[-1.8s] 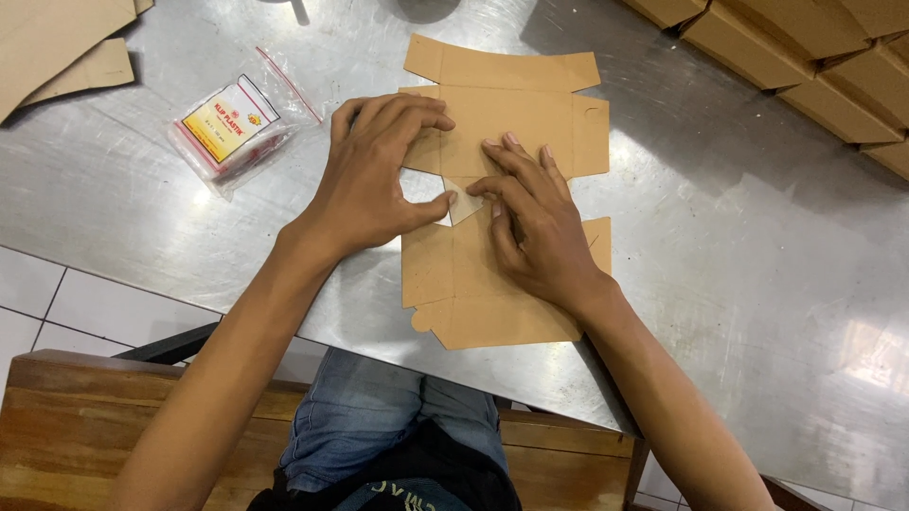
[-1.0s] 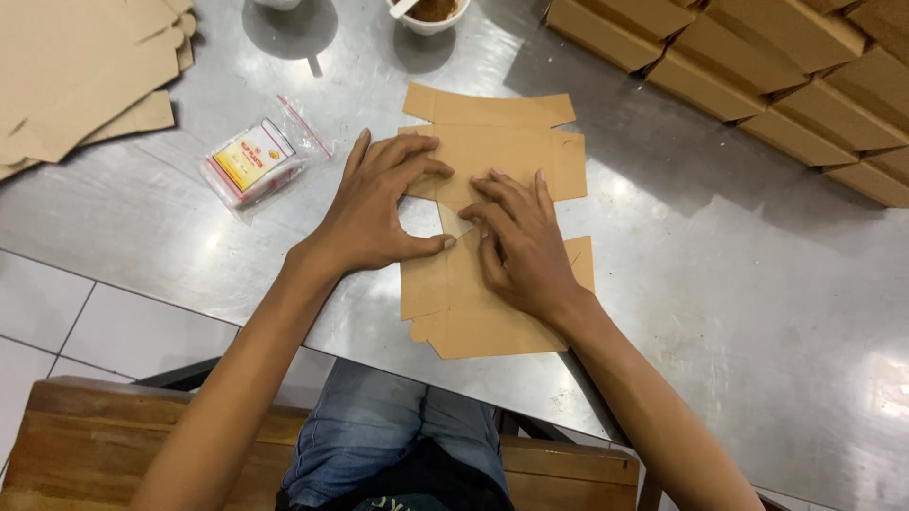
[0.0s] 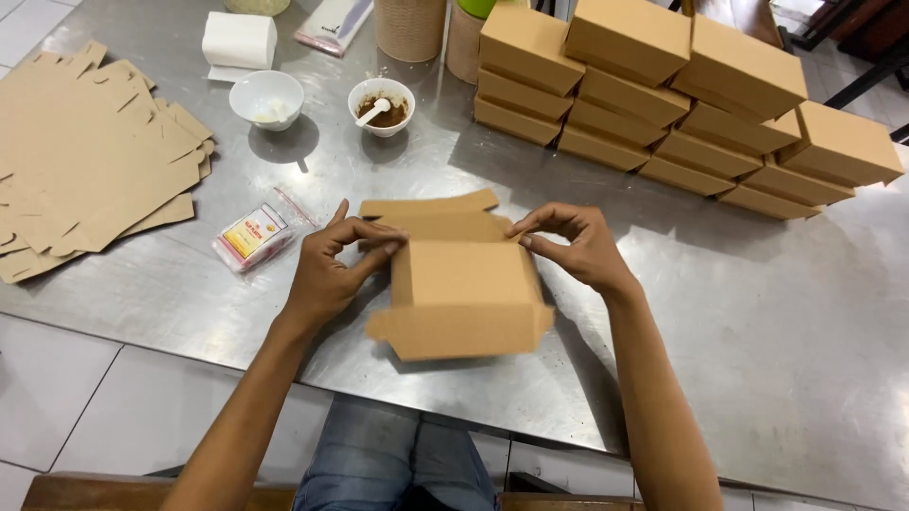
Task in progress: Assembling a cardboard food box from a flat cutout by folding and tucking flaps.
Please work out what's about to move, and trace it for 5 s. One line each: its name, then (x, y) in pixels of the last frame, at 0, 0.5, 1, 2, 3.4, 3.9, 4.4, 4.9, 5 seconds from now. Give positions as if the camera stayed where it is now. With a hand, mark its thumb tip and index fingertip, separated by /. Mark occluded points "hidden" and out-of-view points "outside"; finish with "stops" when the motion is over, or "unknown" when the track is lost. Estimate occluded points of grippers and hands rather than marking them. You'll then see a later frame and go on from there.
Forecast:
brown cardboard box cutout: (459, 270) (447, 235) (453, 249) (451, 238) stops
left hand: (398, 246)/(397, 240) (386, 229)/(382, 223) (424, 258)/(402, 202) (483, 305)/(482, 271) stops
right hand: (520, 241)/(514, 227) (507, 228)/(514, 221) (526, 230)/(523, 232) (495, 316)/(504, 217) (497, 294)/(512, 211) (499, 314)/(508, 215) (499, 274)/(512, 215) (498, 276)/(518, 209) (496, 283)/(516, 209)

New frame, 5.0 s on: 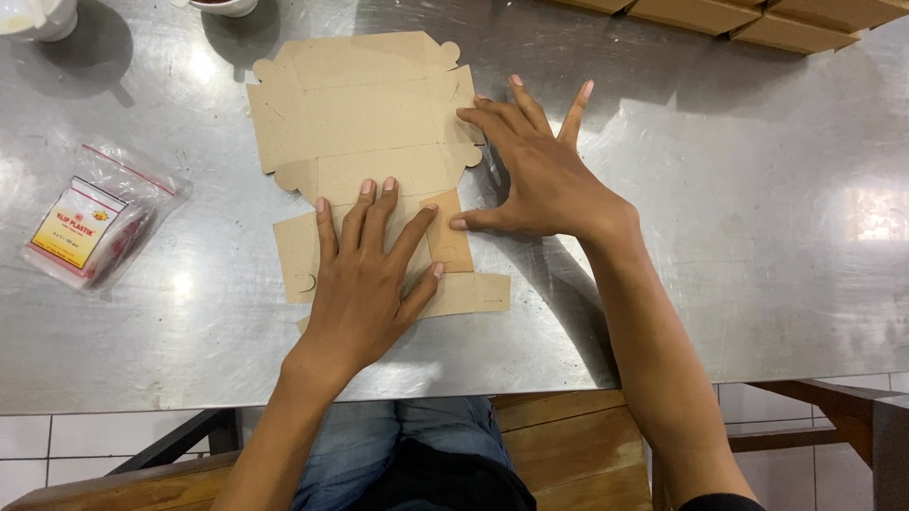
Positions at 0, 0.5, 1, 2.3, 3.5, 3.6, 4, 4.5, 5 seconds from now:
brown cardboard box cutout: (376, 176) (376, 176) (377, 176) (375, 184) (369, 197) (371, 198) (370, 191) stops
left hand: (441, 265)/(432, 207) (442, 264)/(431, 208) (440, 264)/(431, 209) (345, 258)/(330, 214) (315, 258)/(328, 214) (307, 243)/(317, 200) (312, 237)/(308, 191) (332, 285)/(312, 197) (341, 299)/(318, 195)
right hand: (451, 229)/(463, 112) (457, 272)/(452, 121) (452, 255)/(452, 120) (461, 259)/(452, 127) (430, 211)/(352, 203) (422, 214)/(353, 218) (420, 215)/(342, 219) (411, 218)/(344, 230) (407, 219)/(345, 229)

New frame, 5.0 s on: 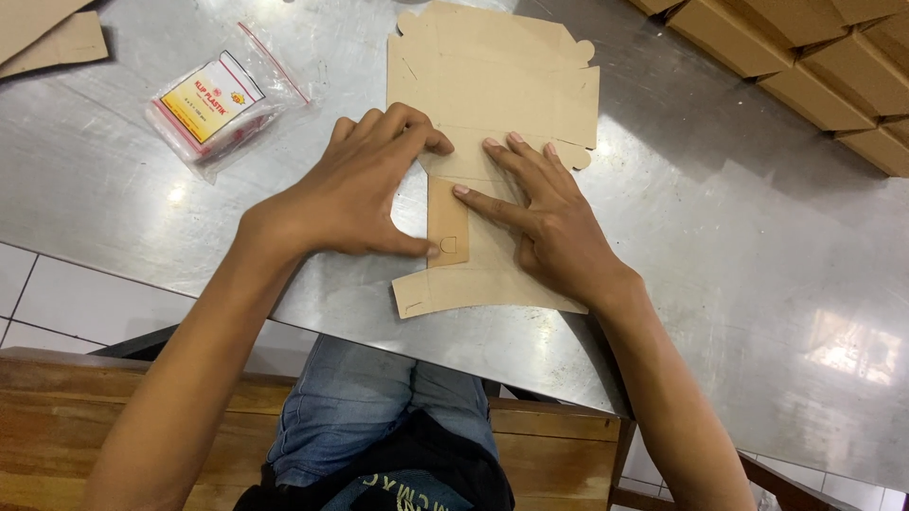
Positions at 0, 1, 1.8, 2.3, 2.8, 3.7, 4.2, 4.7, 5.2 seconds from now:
brown cardboard box cutout: (490, 163) (493, 165) (493, 165) (493, 166) (494, 167) (498, 171) (497, 176) (499, 178) (517, 200)
left hand: (433, 261)/(444, 155) (430, 196)/(444, 147) (436, 251)/(449, 145) (434, 249)/(450, 138) (429, 182)/(447, 137) (431, 242)/(449, 130) (434, 272)/(452, 138) (434, 220)/(447, 136) (429, 226)/(437, 200)
right hand: (515, 205)/(456, 195) (530, 218)/(458, 193) (531, 217)/(459, 193) (529, 220)/(458, 191) (527, 218)/(458, 192) (526, 209)/(461, 196) (530, 212)/(463, 195) (571, 206)/(514, 196) (621, 201)/(618, 198)

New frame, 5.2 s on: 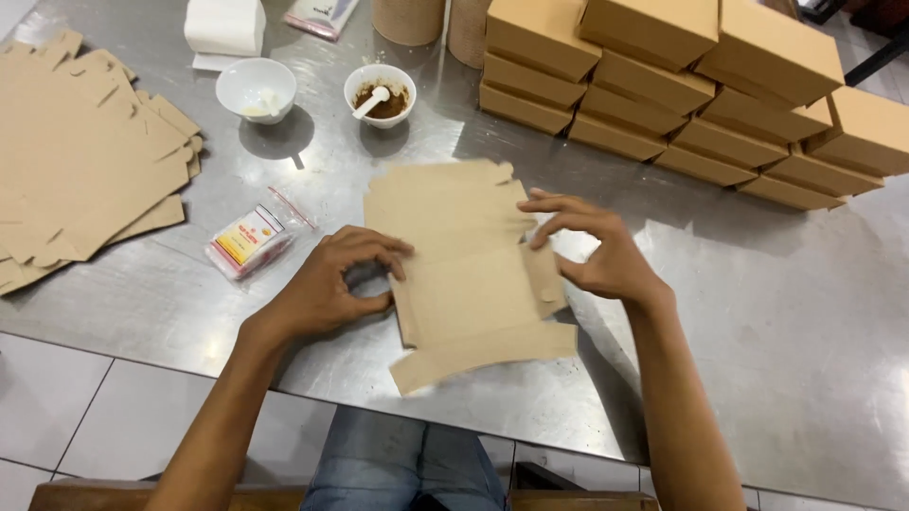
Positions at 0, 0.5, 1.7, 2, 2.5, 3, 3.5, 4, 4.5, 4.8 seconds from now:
brown cardboard box cutout: (462, 267) (458, 257) (446, 272) stops
left hand: (400, 296)/(404, 277) (370, 226)/(363, 204) (505, 275)/(501, 198) (497, 253)/(497, 218) (482, 243)/(490, 226) stops
right hand: (540, 256)/(533, 253) (572, 227)/(554, 214) (527, 221)/(513, 218) (495, 253)/(513, 213) (498, 241)/(524, 196) (508, 210)/(521, 191) (506, 227)/(520, 187) (499, 256)/(518, 183) (504, 244)/(516, 181) (512, 218)/(520, 179)

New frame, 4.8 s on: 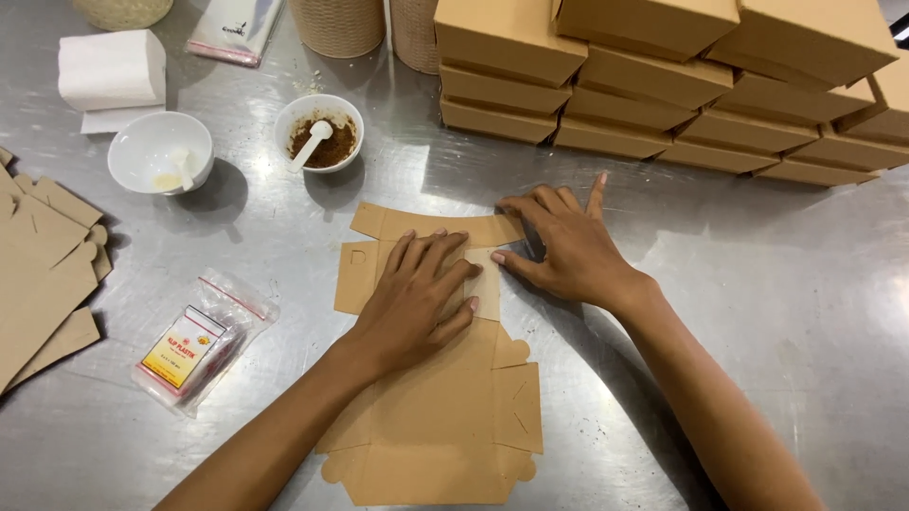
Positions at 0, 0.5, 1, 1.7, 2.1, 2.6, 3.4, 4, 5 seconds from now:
left hand: (469, 302)/(475, 277) (470, 301)/(474, 276) (470, 301)/(476, 276) (441, 275)/(448, 247) (352, 287)/(348, 243) (357, 253)/(375, 238) (373, 257)/(371, 234) (379, 309)/(384, 242) (376, 267)/(385, 232)
right hand: (500, 258)/(503, 207) (503, 253)/(503, 210) (494, 304)/(499, 207) (490, 283)/(490, 212) (496, 278)/(461, 230) (496, 287)/(435, 245) (464, 295)/(419, 268) (476, 284)/(404, 274) (482, 286)/(408, 275)

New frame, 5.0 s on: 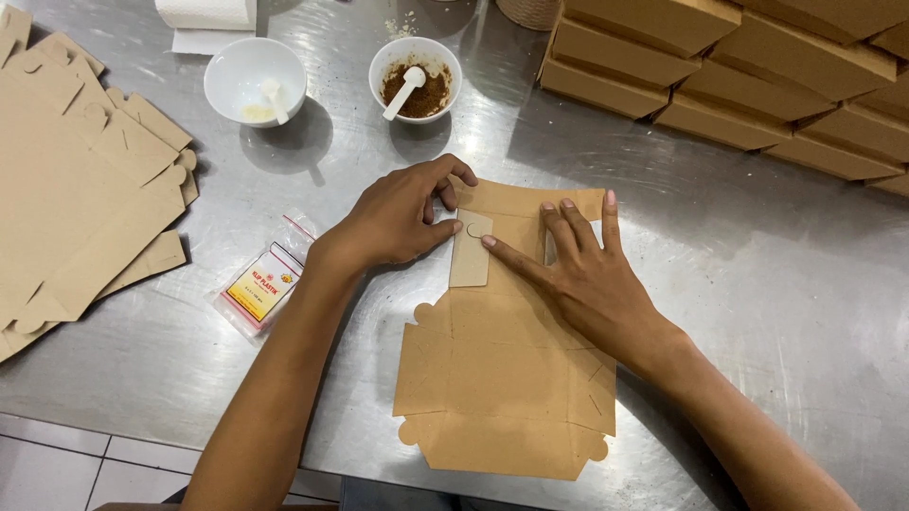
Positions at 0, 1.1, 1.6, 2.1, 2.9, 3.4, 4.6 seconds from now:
left hand: (454, 227)/(468, 191) (451, 276)/(468, 199) (449, 291)/(468, 202) (455, 249)/(463, 201) (456, 220)/(455, 195) (452, 252)/(458, 203) (458, 245)/(457, 195)

